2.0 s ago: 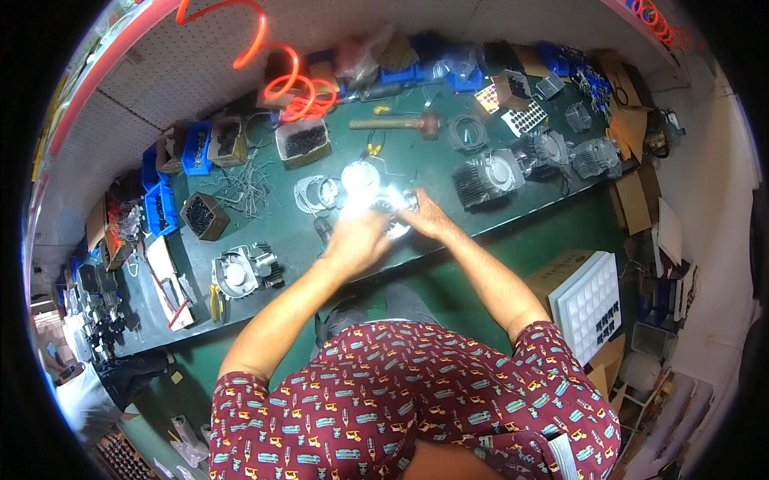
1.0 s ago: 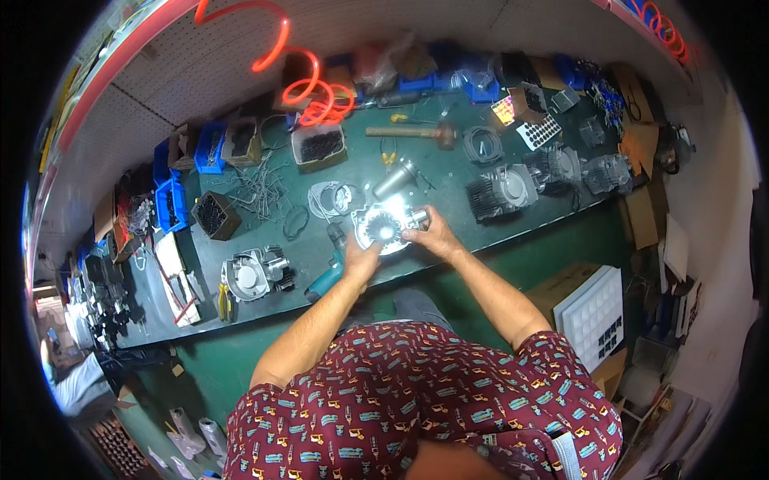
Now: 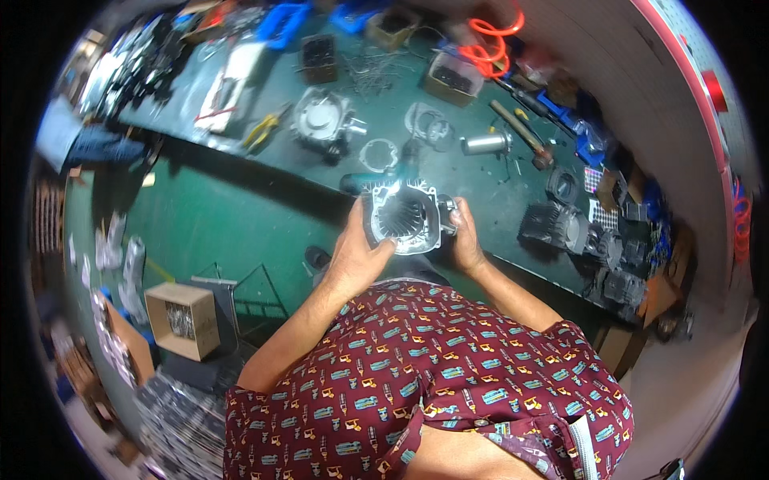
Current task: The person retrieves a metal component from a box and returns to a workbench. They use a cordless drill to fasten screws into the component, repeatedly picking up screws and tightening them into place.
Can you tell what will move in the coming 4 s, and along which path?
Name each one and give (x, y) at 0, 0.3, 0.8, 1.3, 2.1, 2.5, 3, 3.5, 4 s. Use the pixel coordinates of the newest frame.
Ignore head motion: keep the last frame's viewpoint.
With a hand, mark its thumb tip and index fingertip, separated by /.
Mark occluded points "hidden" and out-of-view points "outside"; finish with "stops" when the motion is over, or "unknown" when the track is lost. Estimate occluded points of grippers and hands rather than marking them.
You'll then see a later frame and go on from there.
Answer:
finned aluminium motor housing: (405, 217) (248, 277) (127, 275) (80, 245) (51, 213) (43, 206) (45, 194) (40, 192) hidden
left hand: (390, 242)/(361, 198) (272, 291)/(247, 266) (151, 280)/(151, 270) (98, 255)/(101, 259) (60, 220)/(58, 225) (50, 211)/(48, 219) (51, 200)/(52, 202) (45, 198)/(46, 198) unknown
right hand: (454, 211)/(442, 206) (296, 240)/(298, 233) (137, 256)/(145, 230) (88, 219)/(97, 220) (60, 196)/(63, 198) (53, 192)/(54, 196) (53, 182)/(55, 185) (47, 182)/(49, 185) unknown

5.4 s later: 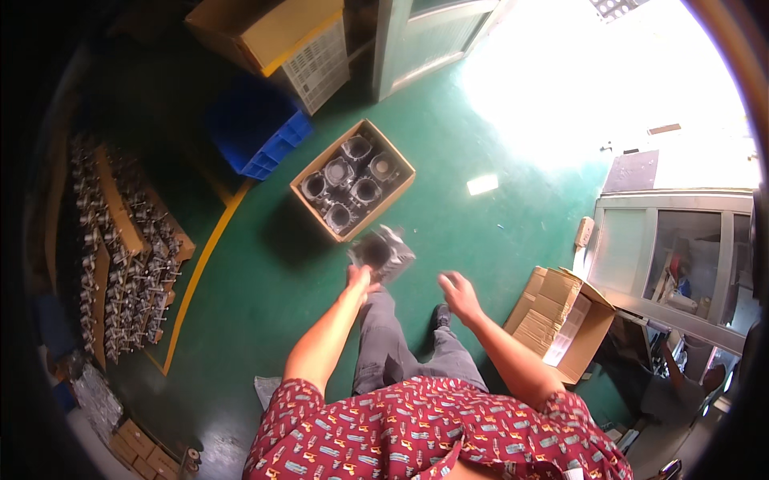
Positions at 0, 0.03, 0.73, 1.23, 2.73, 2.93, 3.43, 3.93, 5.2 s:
finned aluminium motor housing: (381, 253) (379, 249) (353, 207) hidden hidden hidden hidden hidden hidden
left hand: (370, 270)/(364, 267) (369, 264)/(361, 262) (385, 282)/(388, 277) (462, 347)/(463, 342) (597, 423)/(595, 422) (601, 428)/(599, 427) (615, 402)/(615, 400) (612, 418)/(610, 417) (604, 439)/(604, 436)
right hand: (442, 283)/(443, 287) (451, 288)/(452, 293) (432, 452)/(426, 458) (424, 450)/(416, 450) (540, 446)/(535, 445) (536, 429)/(529, 431) (576, 450)/(572, 450) outside outside

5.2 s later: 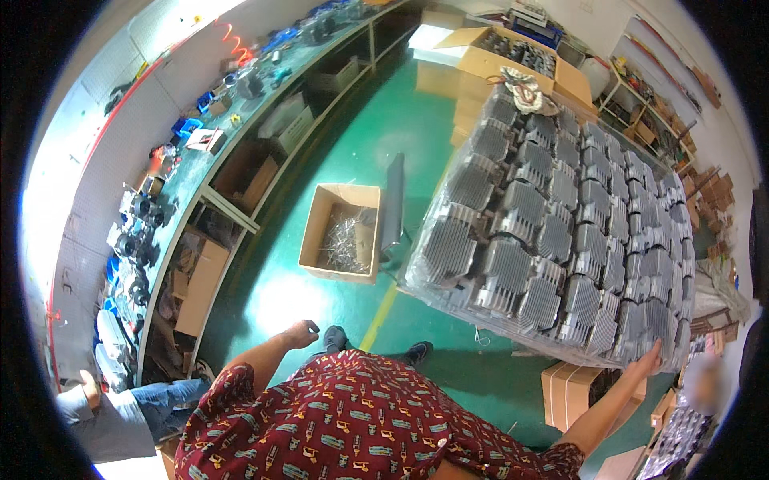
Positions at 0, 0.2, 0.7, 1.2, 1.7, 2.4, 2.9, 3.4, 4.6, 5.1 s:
finned aluminium motor housing: (646, 329) (644, 304) (313, 220) (249, 155) (257, 102) (290, 55) stops
thin pale ring gasket: hidden hidden hidden hidden hidden (266, 82) (266, 82) (269, 92) (279, 39) (286, 47)
left hand: (315, 338)/(315, 333) (293, 345)/(293, 341) (241, 248)/(245, 242) (252, 167)/(254, 177) (269, 119)/(274, 123) (289, 68)/(286, 72) (291, 59)/(286, 71) (267, 99)/(263, 100) (274, 48)/(272, 51) (281, 54)/(280, 55)
right hand: (659, 339)/(653, 349) (655, 337)/(644, 348) (350, 223)/(358, 226) (259, 189)/(262, 186) (265, 121)/(267, 117) (345, 59)/(346, 61) (308, 41)/(311, 45) (306, 41)/(308, 44) (285, 38)/(286, 43) (301, 44)/(300, 47)

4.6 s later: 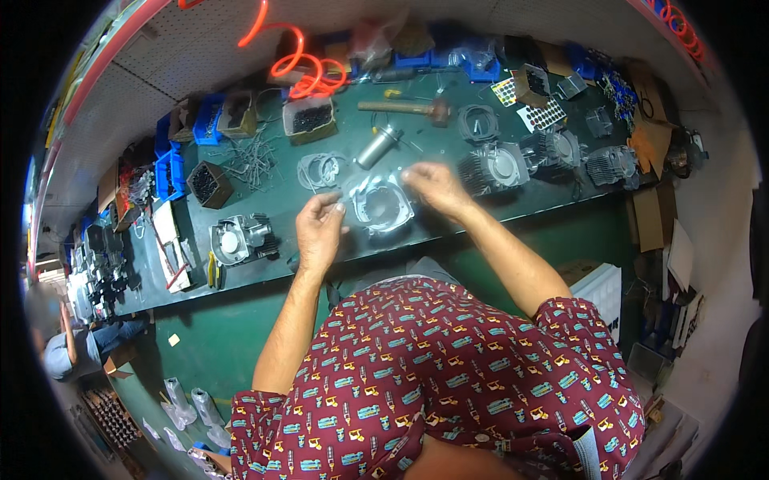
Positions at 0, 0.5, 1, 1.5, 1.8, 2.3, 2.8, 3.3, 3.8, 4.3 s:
thin pale ring gasket: (373, 194) (384, 208) (382, 209) (382, 209) (382, 209) (382, 209) (382, 209) (382, 209) hidden hidden
steel rotor with aluminium end cover: (379, 146) (379, 146) (379, 146) (379, 146) (379, 146) (379, 146) (370, 140) (335, 196) (377, 210) (378, 205)
left hand: (343, 206)/(341, 196) (360, 211)/(359, 205) (347, 216)/(341, 202) (324, 260)/(310, 226) (323, 259)/(312, 223) (317, 254)/(300, 229) (356, 171)/(347, 140) (338, 213)/(315, 184) (385, 224)/(362, 203) (388, 218)/(369, 194)
right hand: (405, 178)/(402, 181) (432, 204)/(423, 206) (433, 210)/(429, 201) (429, 194)/(431, 192) (432, 191)/(434, 190) (412, 143)/(403, 155) (398, 142)/(395, 155) (372, 124)/(364, 142) (375, 173)/(358, 167) (371, 182)/(352, 184)

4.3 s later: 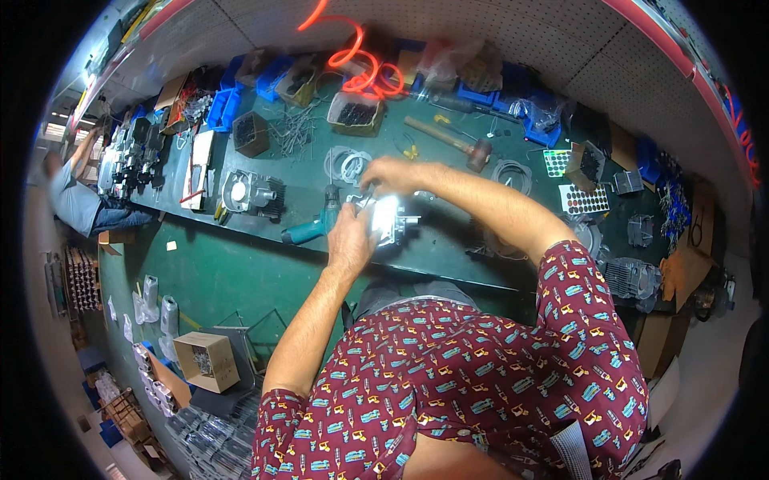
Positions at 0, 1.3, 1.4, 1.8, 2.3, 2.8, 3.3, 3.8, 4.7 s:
left hand: (377, 235)/(370, 206) (377, 234)/(369, 206) (377, 233)/(369, 205) (377, 233)/(371, 205) (378, 233)/(370, 204) (377, 234)/(368, 205) (377, 235)/(368, 207) (377, 236)/(370, 214) (323, 243)/(325, 208)
right hand: (379, 196)/(362, 191) (376, 195)/(363, 190) (377, 194)/(365, 189) (377, 194)/(369, 190) (376, 196)/(365, 189) (374, 197)/(367, 190) (365, 194)/(367, 193) (369, 199)/(371, 197) (453, 205)/(453, 202)

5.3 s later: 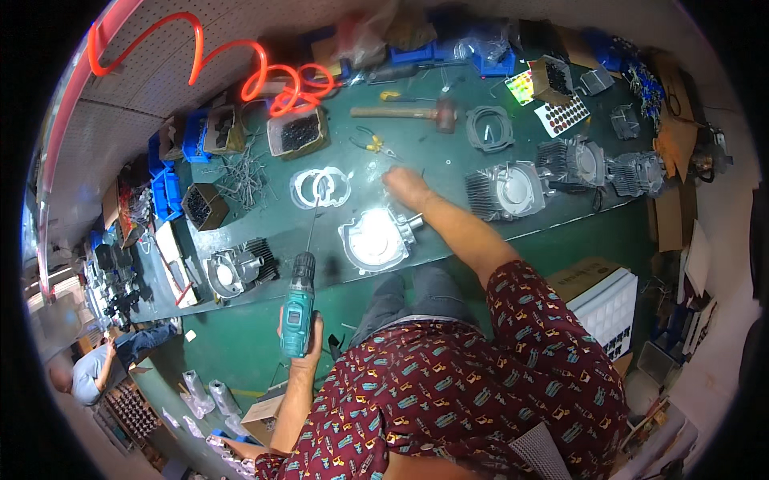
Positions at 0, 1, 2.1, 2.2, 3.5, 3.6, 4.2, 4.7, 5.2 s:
teal cordless drill: (298, 310) (295, 301) (304, 241) (312, 234) (284, 310) (284, 312) (298, 310) (291, 311) (275, 331)
small metal screw: hidden hidden hidden hidden hidden hidden (421, 213) (415, 220) (389, 238)
left hand: (319, 320)/(305, 307) (320, 313)/(313, 302) (310, 275)/(299, 255) (314, 268)/(301, 248) (310, 323)/(294, 313) (311, 325)/(296, 315) (320, 329)/(309, 312) (313, 329)/(305, 312) (297, 348)/(289, 334)
right hand: (388, 189)/(389, 185) (405, 196)/(400, 188) (378, 236)/(381, 202) (378, 237)/(381, 202) (434, 184)/(433, 179) (434, 192)/(435, 187) (438, 213)/(436, 203) (428, 219)/(423, 210) (393, 237)/(390, 220)

